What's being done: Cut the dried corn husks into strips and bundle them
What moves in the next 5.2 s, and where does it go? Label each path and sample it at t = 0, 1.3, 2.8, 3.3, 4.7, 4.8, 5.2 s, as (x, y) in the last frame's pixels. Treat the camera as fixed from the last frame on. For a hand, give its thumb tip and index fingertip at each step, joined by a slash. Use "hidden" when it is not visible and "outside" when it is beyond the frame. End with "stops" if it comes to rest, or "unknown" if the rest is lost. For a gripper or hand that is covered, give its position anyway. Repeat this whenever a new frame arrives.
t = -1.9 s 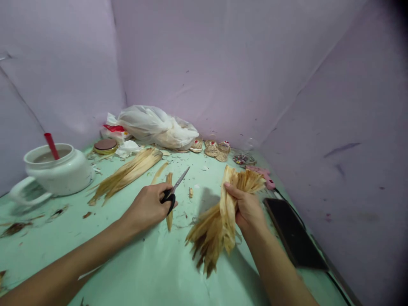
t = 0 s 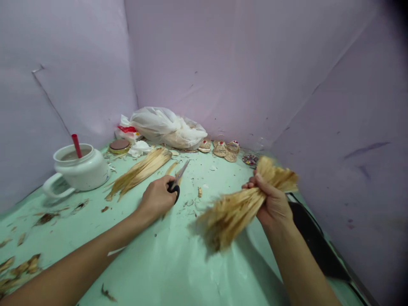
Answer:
black-handled scissors: (176, 181) (189, 212) (191, 212) (190, 208) (196, 204) (185, 198) (187, 203)
bundle of corn husk strips: (249, 201) (230, 230) (233, 234) (233, 236) (229, 223) stops
narrow tan husk strip: (171, 201) (225, 208) (229, 212) (232, 214) hidden hidden hidden
thin pale husk strip: (170, 169) (170, 169) (170, 169) (170, 169) (224, 185) (228, 187) (218, 188)
left hand: (178, 191)/(178, 184) (191, 226)/(202, 211) (194, 230)/(202, 216) (191, 224)/(198, 207) (197, 216)/(202, 206) (192, 209)/(196, 201) (192, 215)/(201, 205)
right hand: (255, 174)/(256, 175) (223, 198)/(218, 194) (220, 200)/(220, 202) (222, 198)/(223, 199) (218, 195)/(219, 194) (226, 190)/(228, 188) (219, 198)/(221, 194)

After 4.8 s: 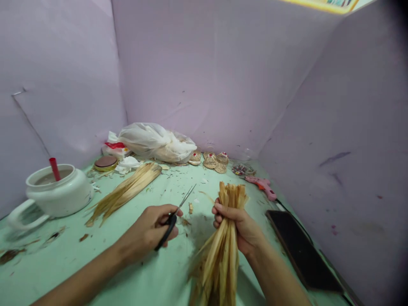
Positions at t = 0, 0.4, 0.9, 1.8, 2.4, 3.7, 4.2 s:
black-handled scissors: (174, 218) (175, 224) (137, 177) (140, 177) (155, 193) (193, 234) (177, 226)
bundle of corn husk strips: (224, 241) (221, 243) (229, 241) (223, 239) (229, 244) (212, 250) (225, 246)
thin pale husk strip: (214, 206) (204, 209) hidden hidden hidden hidden hidden
corn husk with dark grey tip: (129, 188) (129, 188) (143, 179) (155, 190) (185, 206) stops
left hand: (181, 230)/(185, 221) (180, 238)/(191, 224) (138, 186)/(139, 181) (145, 193)/(148, 178) (161, 204)/(160, 196) (195, 250)/(199, 234) (178, 244)/(188, 231)
right hand: (215, 206)/(217, 204) (207, 217)/(210, 211) (222, 210)/(214, 202) (213, 208)/(217, 213) (219, 205)/(221, 206) (200, 219)/(199, 212) (209, 218)/(209, 209)

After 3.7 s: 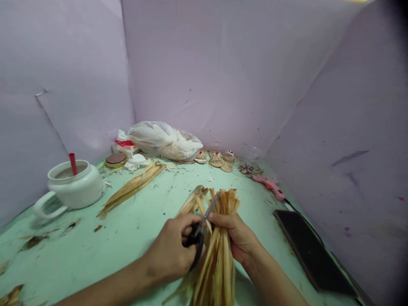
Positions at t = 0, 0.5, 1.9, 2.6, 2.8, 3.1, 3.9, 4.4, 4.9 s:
black-handled scissors: (200, 229) (184, 221) (143, 181) (162, 187) (179, 208) (202, 226) (190, 226) (190, 223) (190, 221)
bundle of corn husk strips: (219, 245) (232, 241) (236, 237) (225, 236) (219, 235) (218, 236) (233, 239) (234, 244) (237, 247)
wide golden corn husk: (132, 187) (132, 187) (145, 177) (168, 215) (167, 205) stops
long tapered corn husk: hidden hidden hidden (176, 195) (196, 218) (203, 220) (240, 231) (241, 236) (245, 241)
left hand: (202, 244)/(206, 229) (186, 237)/(195, 226) (139, 185)/(142, 177) (173, 197)/(169, 182) (191, 220)/(186, 201) (211, 253)/(210, 231) (193, 247)/(200, 236) (194, 243)/(200, 228) (192, 241)/(202, 225)
right hand: (207, 215)/(206, 208) (217, 214)/(216, 206) (227, 209)/(225, 206) (216, 206)/(215, 204) (215, 206)/(209, 202) (209, 210)/(201, 208) (228, 212)/(223, 217) (221, 213)/(219, 220) (224, 213)/(225, 222)

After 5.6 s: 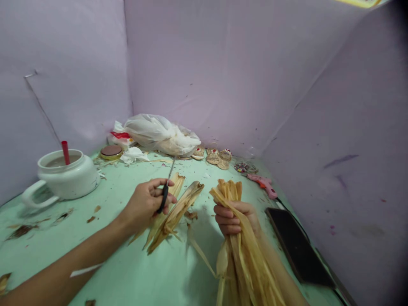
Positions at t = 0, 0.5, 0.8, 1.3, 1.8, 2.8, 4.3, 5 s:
black-handled scissors: (166, 189) (186, 232) (187, 227) (167, 189) (176, 195) (170, 194) (182, 220) (181, 222)
bundle of corn husk strips: (239, 241) (242, 246) (236, 243) (222, 244) (263, 241) (216, 237) (226, 235) (225, 238)
wide golden corn husk: (167, 201) (167, 201) (167, 201) (167, 201) (167, 201) (186, 215) (213, 228) (212, 231)
left hand: (176, 199)/(174, 187) (201, 237)/(193, 235) (201, 238)/(192, 225) (181, 203)/(171, 187) (178, 212)/(178, 199) (187, 203)/(173, 188) (180, 238)/(193, 221) (179, 242)/(194, 224)
right hand: (228, 204)/(229, 208) (234, 205)/(231, 206) (234, 208)/(222, 203) (209, 217)/(205, 212) (264, 202)/(262, 196) (214, 204)/(206, 198) (211, 216)/(210, 208) (209, 224)/(208, 213)

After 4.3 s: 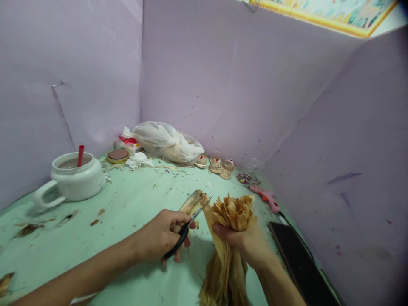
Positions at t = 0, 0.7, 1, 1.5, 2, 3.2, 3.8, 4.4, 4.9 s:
black-handled scissors: (185, 229) (184, 231) (184, 232) (171, 197) (166, 189) (162, 185) (161, 180) (180, 216) (173, 202)
bundle of corn husk strips: (228, 247) (228, 250) (227, 251) (242, 248) (244, 253) (230, 249) (227, 250) (213, 253) (218, 252)
corn husk with dark grey tip: (190, 207) (190, 207) (190, 207) (190, 207) (176, 202) (195, 236) stops
split yellow-brown husk piece: hidden hidden hidden hidden hidden (178, 218) (165, 215) (185, 248) (182, 218)
left hand: (183, 247)/(195, 230) (182, 251)/(196, 234) (179, 252)/(195, 236) (177, 210)/(178, 200) (175, 203)/(173, 193) (164, 197)/(165, 185) (168, 193)/(166, 180) (191, 227)/(185, 210) (185, 218)/(179, 202)
right hand: (214, 226)/(214, 218) (212, 234)/(211, 223) (212, 239)/(209, 223) (239, 218)/(232, 206) (233, 211)/(236, 210) (223, 211)/(230, 213) (217, 215)/(222, 214) (205, 223)/(205, 216) (212, 218)/(212, 207)

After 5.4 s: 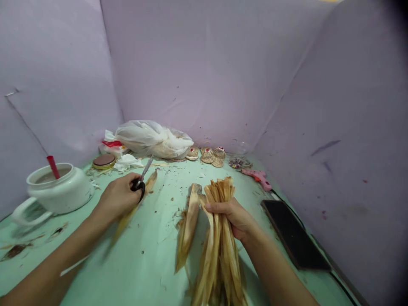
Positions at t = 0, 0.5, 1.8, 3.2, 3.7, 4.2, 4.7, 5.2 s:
black-handled scissors: (141, 179) (170, 203) (173, 217) (149, 186) (158, 196) (177, 214) (161, 202) (173, 216)
bundle of corn husk strips: (219, 238) (217, 241) (231, 235) (229, 235) (207, 236) (198, 241) (249, 219) (221, 214)
split yellow-brown husk piece: (133, 206) (148, 192) (148, 192) (142, 212) (166, 211) (180, 219) (224, 198) (200, 190)
left hand: (144, 187)/(144, 180) (184, 215)/(177, 199) (170, 231)/(179, 226) (146, 193)/(148, 188) (170, 202)/(161, 189) (194, 228)/(180, 214) (170, 206)/(173, 197) (175, 229)/(184, 222)
right hand: (205, 208)/(206, 199) (198, 221)/(194, 206) (209, 225)/(214, 223) (208, 217)/(210, 208) (199, 207)/(198, 204) (188, 216)/(187, 204) (227, 204)/(232, 191) (215, 207)/(213, 201)

